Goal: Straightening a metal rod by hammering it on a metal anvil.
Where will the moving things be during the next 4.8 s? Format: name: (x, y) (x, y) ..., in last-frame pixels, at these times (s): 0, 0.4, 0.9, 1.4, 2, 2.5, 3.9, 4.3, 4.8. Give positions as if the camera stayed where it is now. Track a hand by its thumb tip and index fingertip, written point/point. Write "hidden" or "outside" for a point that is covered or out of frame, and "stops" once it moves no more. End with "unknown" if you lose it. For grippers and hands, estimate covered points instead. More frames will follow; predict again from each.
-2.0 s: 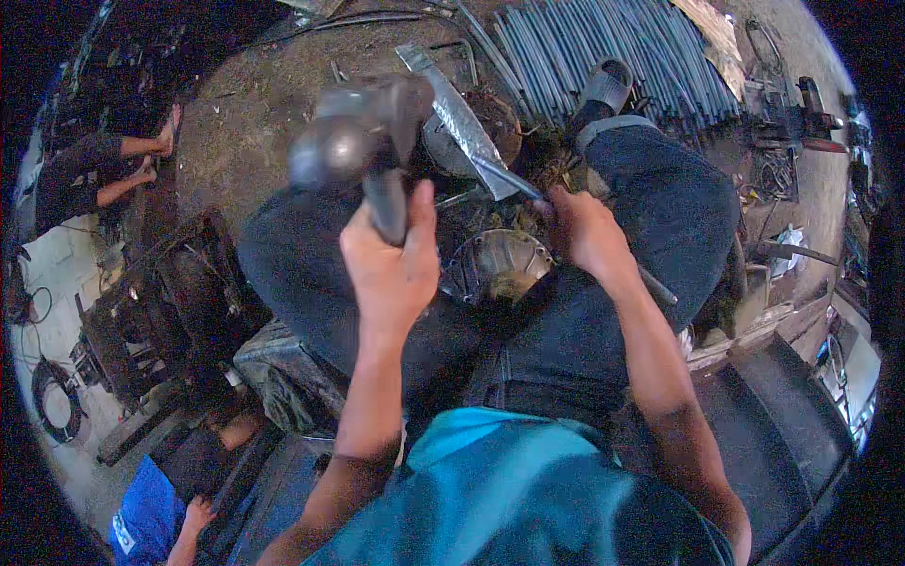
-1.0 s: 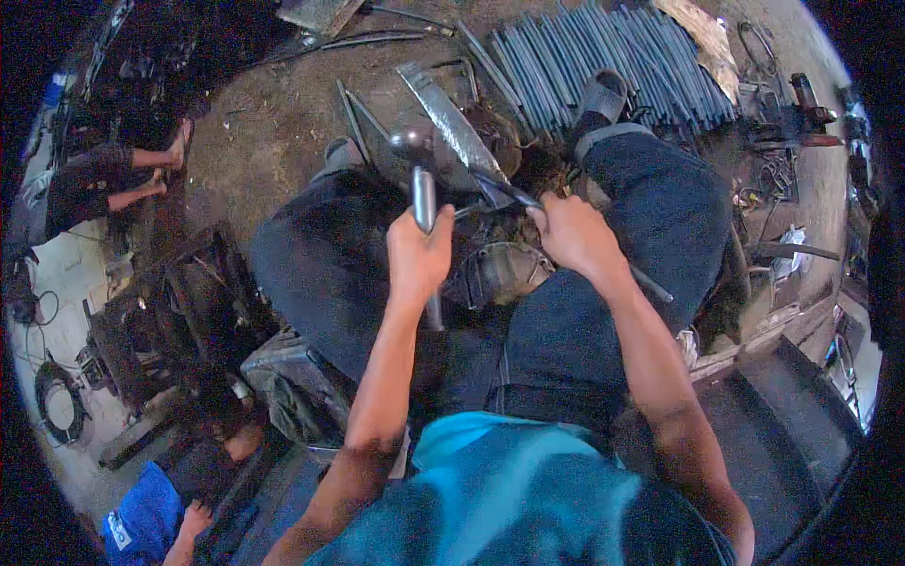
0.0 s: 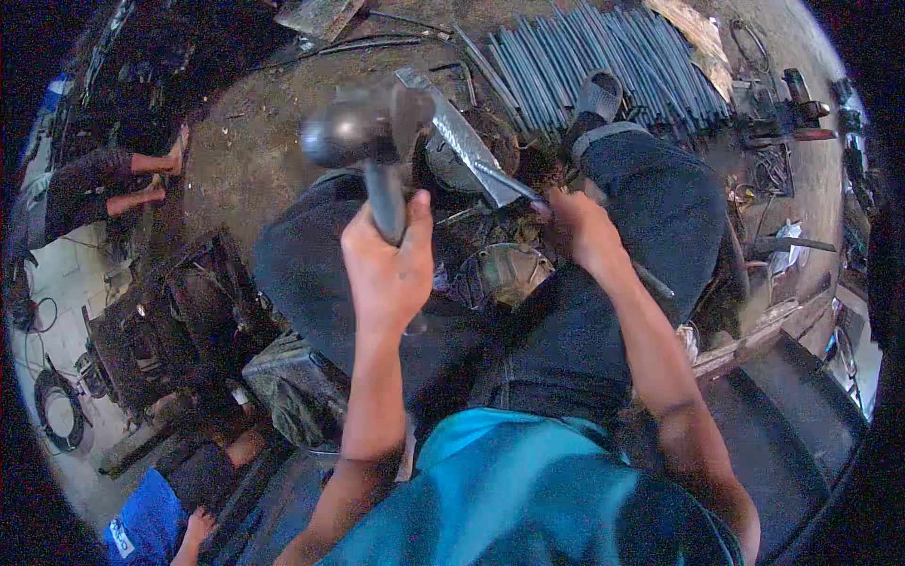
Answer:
ball-peen hammer with steel handle: (379, 170) (423, 169) (449, 166) (417, 188) (391, 157) (381, 153) (359, 160) (448, 193) (409, 171)
left hand: (422, 197)/(415, 227) (449, 196)/(437, 220) (466, 195)/(454, 213) (443, 200)/(434, 218) (438, 185)/(430, 211) (422, 185)/(411, 211) (411, 187)/(405, 214) (460, 216)/(450, 227) (446, 198)/(436, 220)

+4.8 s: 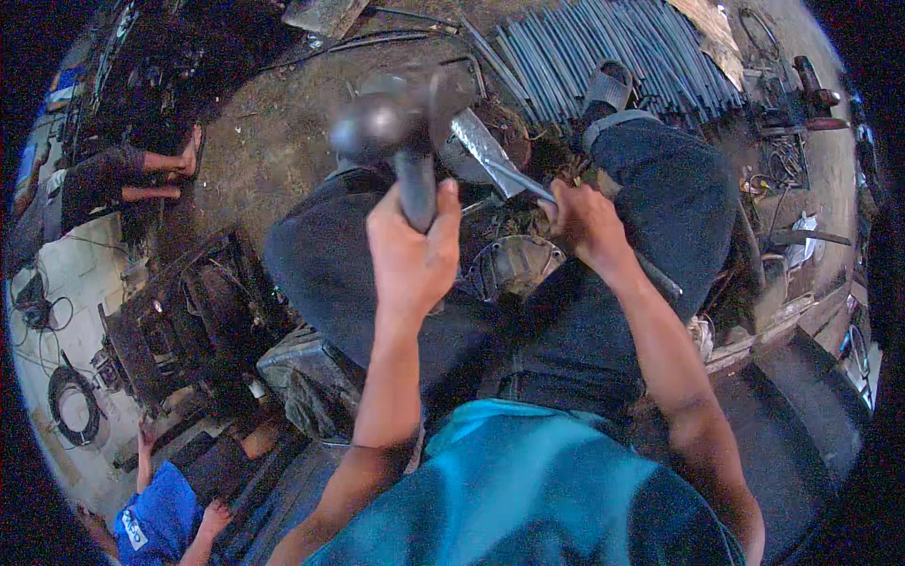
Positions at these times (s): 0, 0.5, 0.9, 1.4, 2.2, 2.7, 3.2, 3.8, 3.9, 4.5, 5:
ball-peen hammer with steel handle: (412, 163) (379, 161) (446, 174) (374, 166) (451, 171) (346, 130) (424, 151) (414, 142) (420, 144) (454, 166) (402, 174)
left hand: (449, 188)/(440, 211) (421, 193)/(415, 223) (464, 199)/(454, 214) (415, 174)/(413, 194) (466, 187)/(454, 202) (403, 156)/(403, 178) (450, 183)/(435, 200) (436, 181)/(425, 193) (439, 184)/(427, 198) (461, 201)/(450, 207) (426, 177)/(426, 196)
right hand: (554, 203)/(564, 199) (546, 205)/(558, 201) (543, 202)/(555, 197) (548, 202)/(560, 197) (553, 200)/(563, 197) (556, 206)/(560, 187) (577, 217)/(579, 209) (557, 214)/(566, 192) (556, 214)/(563, 193) (549, 198)/(563, 192) (549, 200)/(562, 196)

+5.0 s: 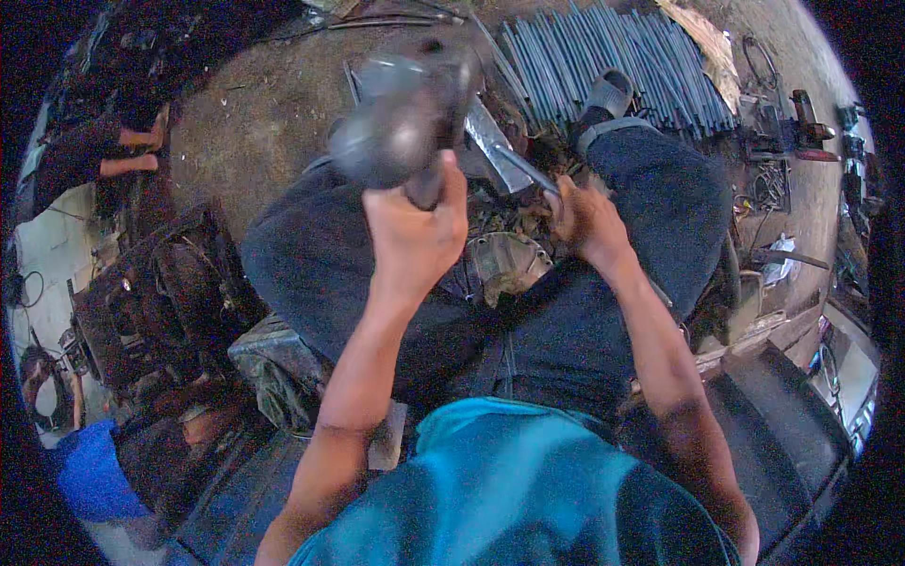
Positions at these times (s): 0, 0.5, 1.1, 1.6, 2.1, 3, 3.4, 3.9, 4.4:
ball-peen hammer with steel handle: (419, 156) (366, 80) (397, 124) (439, 147) (336, 103) (425, 122) (448, 128) (446, 143) (420, 138)
thin steel rod: (580, 215) (576, 213) (563, 229) (566, 210) (568, 211) (578, 205) (568, 210) stops
left hand: (445, 161)/(441, 181) (429, 126)/(414, 157) (426, 160)/(414, 180) (453, 184)/(435, 198) (422, 127)/(411, 162) (438, 162)/(425, 177) (461, 178)/(444, 185) (453, 186)/(440, 192) (448, 167)/(438, 183)
right hand: (550, 199)/(562, 196) (550, 198)/(561, 194) (532, 216)/(544, 212) (553, 205)/(556, 194) (542, 193)/(556, 195) (549, 188)/(560, 200) (544, 194)/(558, 204) (545, 197)/(559, 205) (546, 201)/(554, 208)

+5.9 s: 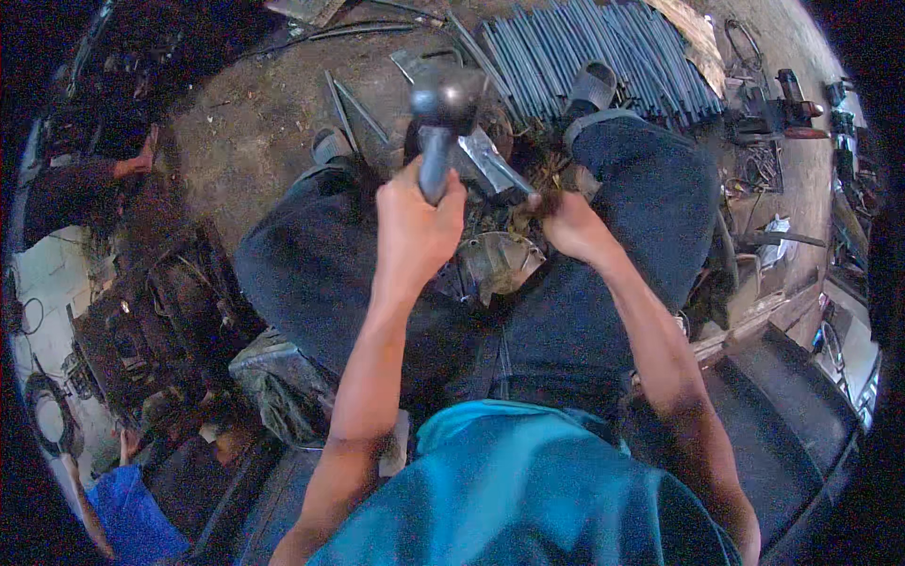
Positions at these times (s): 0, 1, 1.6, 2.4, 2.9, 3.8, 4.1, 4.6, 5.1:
ball-peen hammer with steel handle: (437, 141) (473, 150) (451, 168) (439, 150) (431, 171) (438, 171) (402, 108) (427, 166) (390, 138)
thin steel rod: (556, 214) (545, 202) (540, 206) (541, 210) (537, 206) (540, 216) (539, 208) (539, 214) (542, 207)
left hand: (444, 180)/(432, 193) (465, 190)/(451, 191) (449, 198)/(432, 202) (455, 188)/(436, 199) (445, 194)/(433, 209) (443, 196)/(430, 203) (429, 162)/(407, 180) (444, 190)/(430, 201) (419, 158)/(411, 165)

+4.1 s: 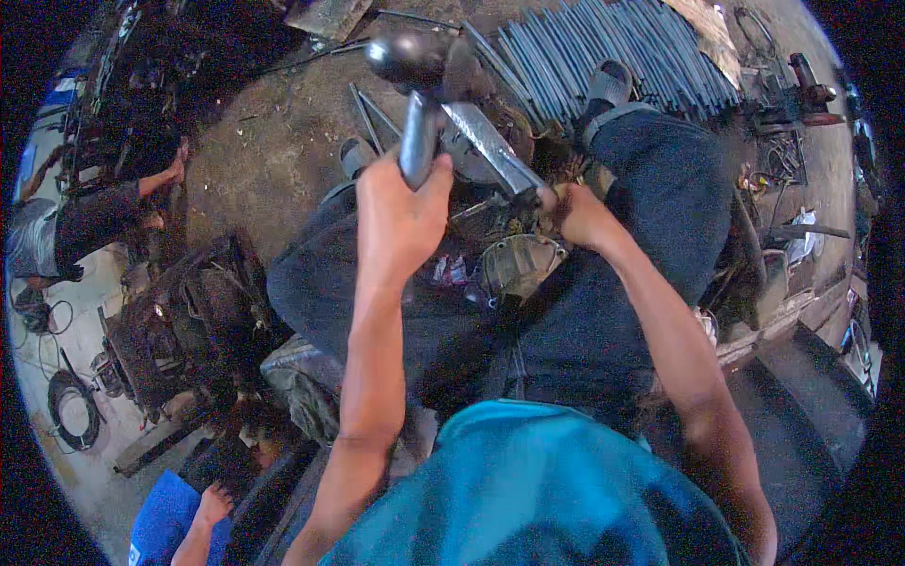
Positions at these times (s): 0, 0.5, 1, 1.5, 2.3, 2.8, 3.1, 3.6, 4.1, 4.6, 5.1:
ball-peen hammer with steel handle: (421, 113) (452, 168) (411, 141) (434, 127) (435, 132) (476, 192) (413, 136) (461, 180) (384, 159) (437, 176) (429, 195)
left hand: (449, 162)/(429, 180) (469, 191)/(457, 201) (438, 158)/(432, 165) (451, 165)/(433, 174) (456, 164)/(441, 168) (468, 217)/(450, 212) (433, 156)/(413, 164) (459, 219)/(443, 219) (437, 169)/(429, 197) (466, 192)/(454, 210) (444, 218)/(437, 229)
right hand: (542, 192)/(558, 212) (539, 187)/(555, 208) (540, 195)/(556, 211) (549, 198)/(560, 210) (537, 199)/(547, 216) (551, 210)/(557, 213) (547, 206)/(550, 210) (539, 194)/(555, 215) (534, 194)/(551, 211) (548, 196)/(562, 214) (534, 196)/(553, 210)

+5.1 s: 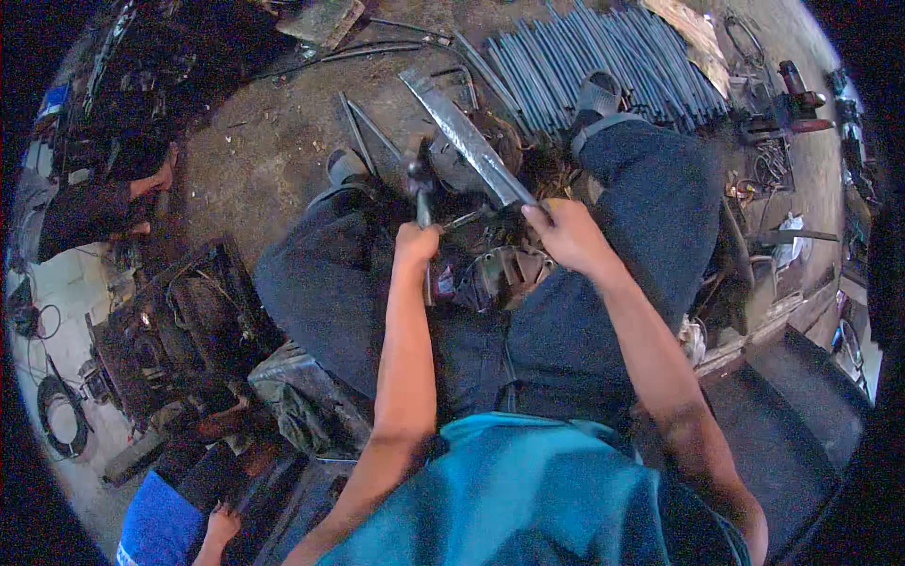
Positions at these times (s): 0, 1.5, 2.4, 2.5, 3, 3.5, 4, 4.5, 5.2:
ball-peen hammer with steel handle: (423, 205) (425, 195) (433, 172) (425, 156) (485, 170) (474, 169) (465, 134) (449, 168) (428, 172)
left hand: (437, 229)/(430, 239) (449, 215)/(435, 226) (455, 198)/(437, 214) (444, 186)/(427, 203) (489, 203)/(473, 206) (490, 198)/(462, 203) (491, 178)/(455, 179) (464, 206)/(439, 209) (448, 210)/(435, 220)
right hand: (529, 209)/(547, 223) (532, 220)/(545, 221) (530, 231)/(543, 229) (532, 228)/(543, 225) (533, 226)/(542, 226) (526, 219)/(537, 220) stops

